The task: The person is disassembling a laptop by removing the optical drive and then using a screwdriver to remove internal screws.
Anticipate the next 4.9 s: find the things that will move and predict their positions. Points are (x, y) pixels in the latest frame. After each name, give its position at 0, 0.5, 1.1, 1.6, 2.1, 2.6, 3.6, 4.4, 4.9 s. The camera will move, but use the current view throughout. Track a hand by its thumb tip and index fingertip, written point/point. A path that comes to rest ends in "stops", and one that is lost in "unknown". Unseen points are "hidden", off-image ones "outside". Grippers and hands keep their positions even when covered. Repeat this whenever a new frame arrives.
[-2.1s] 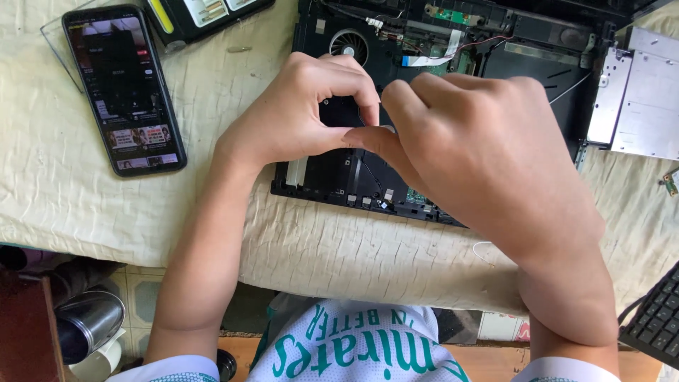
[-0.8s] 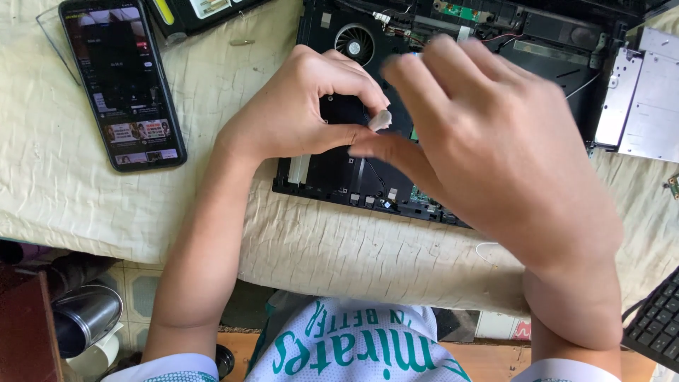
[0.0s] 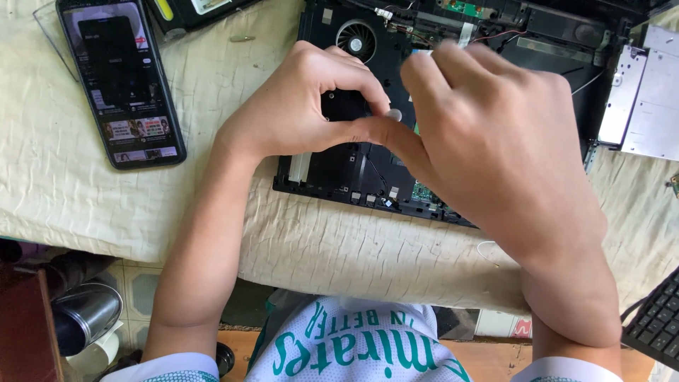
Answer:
small silver-white screwdriver: (393, 116) (387, 121) (378, 122) (388, 114) (390, 121) (376, 123) (374, 125) hidden hidden
left hand: (399, 133)/(383, 122) (388, 138)/(379, 120) (393, 142)/(378, 118) (395, 134)/(379, 120) (391, 143)/(380, 123) (391, 144)/(382, 112) (402, 146)/(386, 114) (405, 133)/(387, 123) (398, 143)/(389, 128)
right hand: (361, 120)/(435, 104) (378, 143)/(378, 83) (432, 120)/(384, 108) (363, 117)/(431, 135) (376, 156)/(431, 101) (422, 116)/(372, 106) (367, 126)/(385, 86) (431, 119)/(415, 140) (419, 118)/(414, 139)

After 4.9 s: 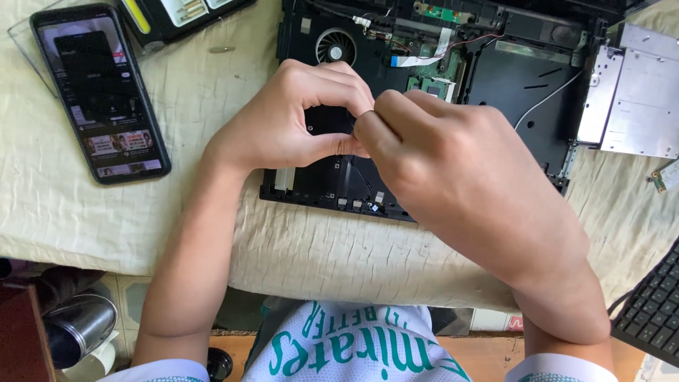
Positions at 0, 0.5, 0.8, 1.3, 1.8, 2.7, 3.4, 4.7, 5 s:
left hand: (378, 154)/(369, 138) (374, 148)/(358, 136) (373, 150)/(376, 146) (363, 136)/(381, 126) (358, 135)/(361, 138) (351, 136)/(351, 145) (364, 151)/(381, 128) (364, 151)/(363, 147) (363, 151)/(362, 149)
right hand: (398, 128)/(394, 149) (352, 119)/(365, 117) (382, 134)/(382, 139) (360, 127)/(371, 124) (326, 141)/(375, 161) (339, 134)/(359, 144) (384, 134)/(385, 147) (381, 142)/(376, 159) (385, 135)/(380, 163)

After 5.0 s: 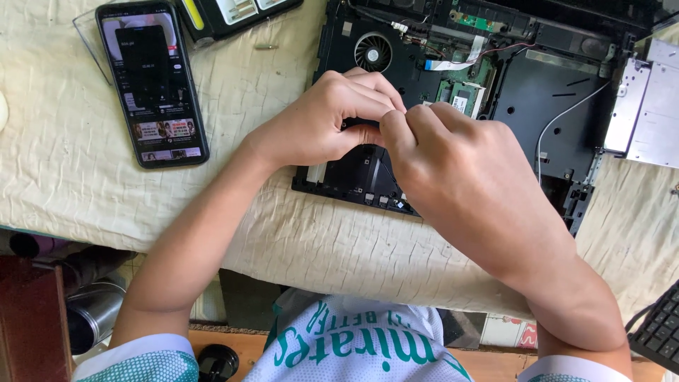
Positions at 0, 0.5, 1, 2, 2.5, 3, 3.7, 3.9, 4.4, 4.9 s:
small silver-white screwdriver: hidden (388, 128) (380, 118) (366, 83) (355, 95) hidden hidden hidden hidden (351, 97)
left hand: (397, 143)/(396, 141) (399, 136)/(403, 139) (392, 138)/(392, 121) (372, 106)/(361, 95) (359, 93)/(358, 105) (370, 100)/(363, 93) (361, 115)/(368, 77) (354, 92)/(372, 87) (360, 109)/(355, 85) (358, 94)/(361, 105)
right hand: (421, 127)/(417, 152) (442, 123)/(426, 152) (374, 119)/(415, 131) (355, 78)/(372, 86) (368, 88)/(352, 80) (339, 76)/(377, 102) (330, 88)/(380, 105) (328, 80)/(382, 94) (353, 85)/(350, 67) (386, 76)/(360, 91)

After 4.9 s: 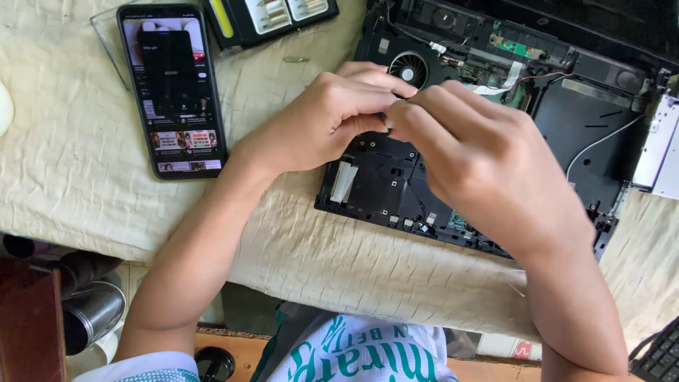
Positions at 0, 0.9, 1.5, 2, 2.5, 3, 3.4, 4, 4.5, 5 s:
small silver-white screwdriver: (388, 124) (384, 122) (381, 120) (385, 118) (388, 123) (386, 139) (388, 140) (384, 139) stops
left hand: (392, 119)/(394, 130) (395, 148)/(407, 113) (394, 120)/(396, 136) (387, 114)/(386, 140) (397, 122)/(398, 136) (395, 149)/(399, 150) (396, 152)/(397, 154) (396, 150)/(392, 149) (397, 172)/(399, 139) (390, 147)/(376, 164)
right hand: (431, 109)/(403, 123) (425, 105)/(403, 114) (429, 115)/(403, 131) (419, 108)/(398, 124) (427, 120)/(398, 129) (395, 129)/(394, 138) (399, 131)/(398, 142) (356, 137)/(404, 154) (369, 133)/(417, 158) (384, 133)/(418, 159)

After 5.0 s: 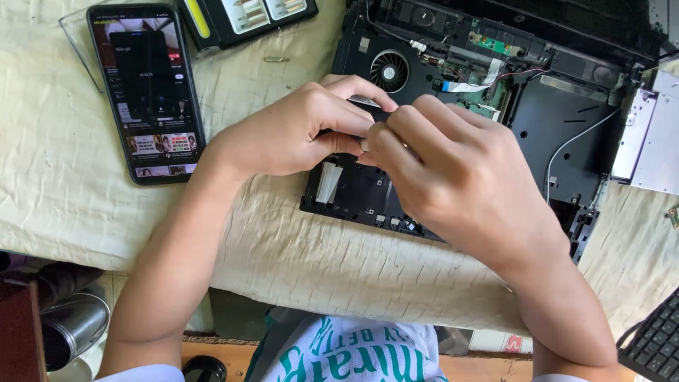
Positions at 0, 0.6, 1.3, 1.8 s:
left hand: (373, 148)/(360, 165) (373, 150)/(375, 158) (376, 153)/(374, 165) (369, 137)/(386, 143)
right hand: (365, 134)/(400, 159) (408, 140)/(381, 151) (387, 138)/(388, 150) (349, 143)/(394, 139)

